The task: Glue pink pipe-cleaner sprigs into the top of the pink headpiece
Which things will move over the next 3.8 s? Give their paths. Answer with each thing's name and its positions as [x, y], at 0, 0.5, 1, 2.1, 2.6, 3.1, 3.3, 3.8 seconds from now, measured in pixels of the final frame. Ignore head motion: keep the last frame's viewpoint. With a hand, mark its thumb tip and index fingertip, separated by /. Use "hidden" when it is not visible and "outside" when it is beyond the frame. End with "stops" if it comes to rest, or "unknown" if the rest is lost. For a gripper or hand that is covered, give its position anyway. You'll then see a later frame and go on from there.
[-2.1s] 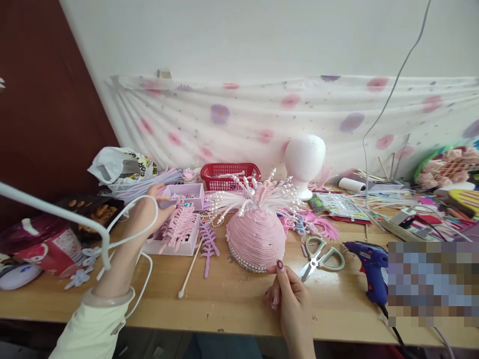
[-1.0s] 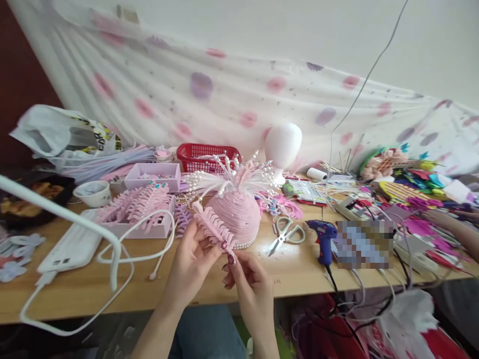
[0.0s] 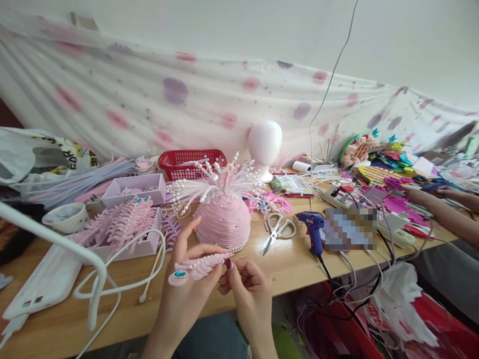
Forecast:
pink pipe-cleaner sprig with blue gem: [197, 268] [223, 262] [209, 203] [208, 176] stops
left hand: [226, 257]/[199, 219] [240, 251]/[215, 218] [223, 211]/[223, 209] [214, 187]/[212, 187] [214, 185]/[214, 183] [214, 188]/[216, 181] [214, 187]/[214, 182] [213, 186]/[210, 181]
right hand: [231, 261]/[222, 272] [244, 255]/[236, 273] [248, 196]/[240, 203] [236, 184]/[236, 176] [229, 195]/[223, 192] [231, 195]/[222, 184] stops

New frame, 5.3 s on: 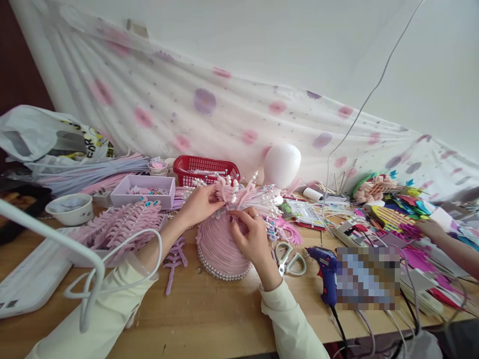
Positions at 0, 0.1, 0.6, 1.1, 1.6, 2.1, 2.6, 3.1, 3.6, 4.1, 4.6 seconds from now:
pink pipe-cleaner sprig with blue gem: [226, 190] [224, 189] [223, 188] [220, 190] [219, 193] [218, 196] [214, 211] [222, 209] [223, 193] stops
left hand: [225, 203]/[228, 196] [225, 203]/[227, 196] [226, 203]/[228, 196] [225, 204]/[228, 196] [223, 206]/[225, 199] [225, 203]/[224, 200] [224, 212]/[227, 211] [224, 211]/[234, 204] [225, 202]/[226, 199] stops

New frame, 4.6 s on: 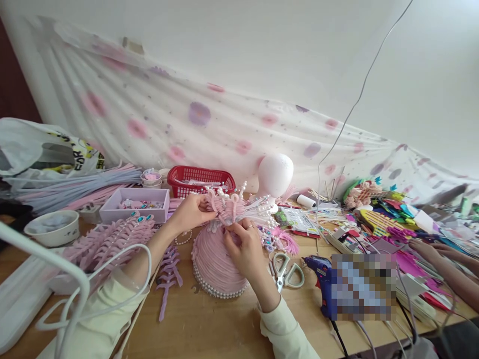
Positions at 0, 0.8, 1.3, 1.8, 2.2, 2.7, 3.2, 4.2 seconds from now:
right hand: [228, 232]/[223, 235] [228, 230]/[224, 234] [239, 226]/[233, 221] [228, 190]/[228, 193] [238, 182]/[233, 184] stops

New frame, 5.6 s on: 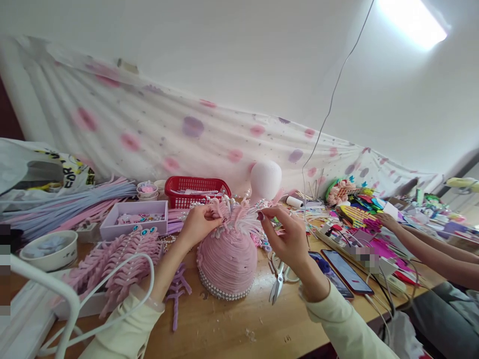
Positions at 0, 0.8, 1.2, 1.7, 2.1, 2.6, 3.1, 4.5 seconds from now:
right hand: [264, 216]/[258, 217] [245, 243]/[238, 241] [231, 242]/[225, 232] [233, 242]/[226, 236] [240, 238]/[234, 231] [245, 233]/[234, 221] [239, 237]/[232, 231] [237, 237]/[231, 229]

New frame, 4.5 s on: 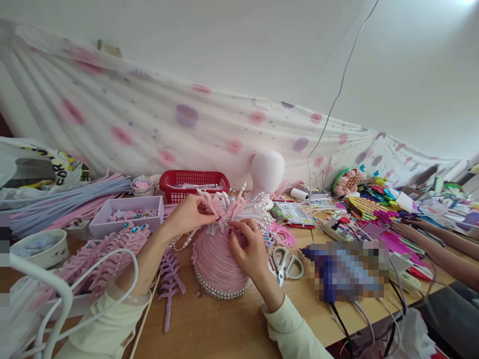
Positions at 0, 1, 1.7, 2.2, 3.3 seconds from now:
right hand: [234, 234]/[227, 226] [233, 233]/[230, 214] [230, 237]/[224, 228] [229, 236]/[220, 227] [229, 236]/[222, 231]

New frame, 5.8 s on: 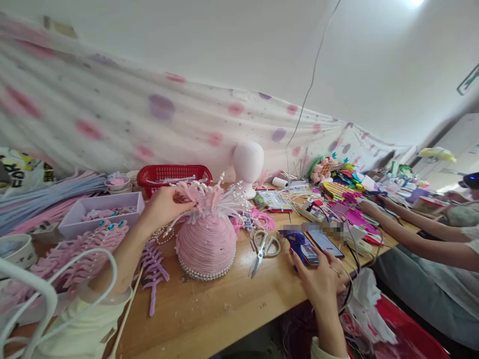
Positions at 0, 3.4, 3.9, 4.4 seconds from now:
pink pipe-cleaner sprig with blue gem: [191, 193] [191, 289] [194, 289] [198, 293]
blue hot glue gun: [298, 244] hidden hidden [300, 337]
left hand: [193, 205]/[195, 200] [200, 290]/[192, 280] [203, 293]/[196, 282] [209, 292]/[199, 288]

